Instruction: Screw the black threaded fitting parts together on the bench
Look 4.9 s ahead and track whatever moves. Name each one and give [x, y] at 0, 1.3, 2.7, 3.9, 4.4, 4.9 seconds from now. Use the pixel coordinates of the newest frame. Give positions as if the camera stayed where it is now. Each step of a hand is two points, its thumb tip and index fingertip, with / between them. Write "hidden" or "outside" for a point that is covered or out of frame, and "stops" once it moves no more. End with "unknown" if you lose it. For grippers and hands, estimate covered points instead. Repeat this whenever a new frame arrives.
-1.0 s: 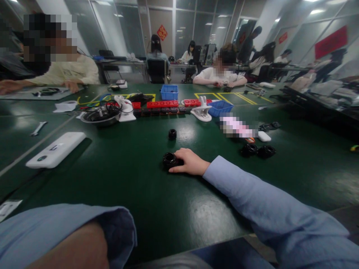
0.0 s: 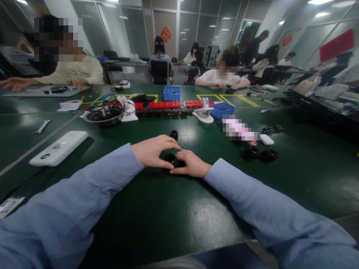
left hand: [174, 166]/[180, 152] [181, 164]/[163, 159] [167, 166]/[179, 159] [174, 166]/[172, 156] [180, 162]/[164, 159] [183, 160]/[163, 159]

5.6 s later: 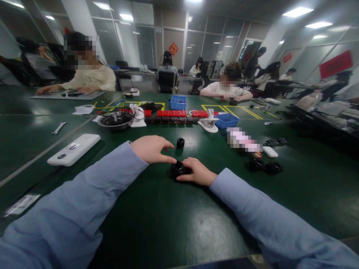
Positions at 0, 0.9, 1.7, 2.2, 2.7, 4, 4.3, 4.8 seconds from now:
left hand: [175, 160]/[173, 148] [175, 172]/[184, 164] [184, 171]/[175, 162] [186, 170]/[173, 162] [191, 168]/[173, 163] [175, 172]/[186, 165] stops

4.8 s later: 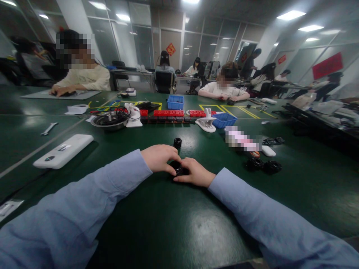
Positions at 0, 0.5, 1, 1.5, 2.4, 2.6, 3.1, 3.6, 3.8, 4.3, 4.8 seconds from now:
left hand: [174, 174]/[181, 165] [177, 173]/[177, 163] [183, 172]/[170, 164] [189, 168]/[170, 164] [184, 162]/[171, 157] [173, 168]/[182, 161] [169, 172]/[182, 165] [172, 173]/[181, 165] [173, 173]/[180, 164] [177, 174]/[175, 163] [183, 172]/[169, 164]

